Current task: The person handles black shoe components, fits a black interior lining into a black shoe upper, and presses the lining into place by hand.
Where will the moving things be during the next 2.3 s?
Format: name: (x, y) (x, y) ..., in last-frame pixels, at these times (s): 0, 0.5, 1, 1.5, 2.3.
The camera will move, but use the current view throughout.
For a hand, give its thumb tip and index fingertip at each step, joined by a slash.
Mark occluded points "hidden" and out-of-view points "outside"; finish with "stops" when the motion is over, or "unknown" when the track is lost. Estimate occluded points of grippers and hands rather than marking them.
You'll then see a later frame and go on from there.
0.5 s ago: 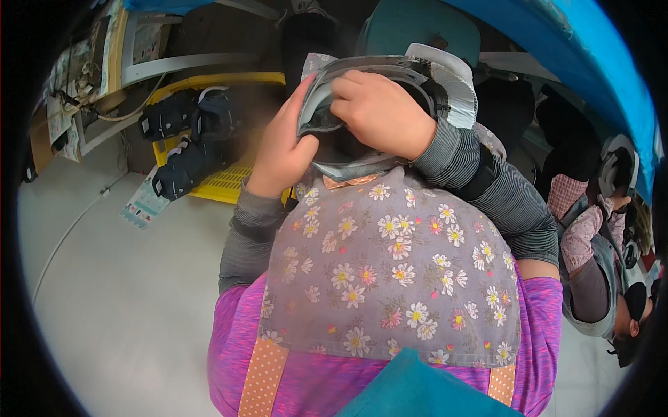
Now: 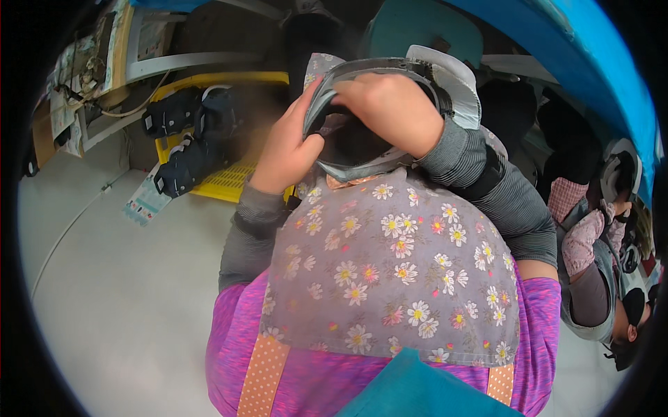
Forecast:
left hand: (311, 136)/(322, 81) (317, 133)/(325, 75) (316, 120)/(323, 73) (314, 112)/(324, 78) (309, 114)/(326, 74)

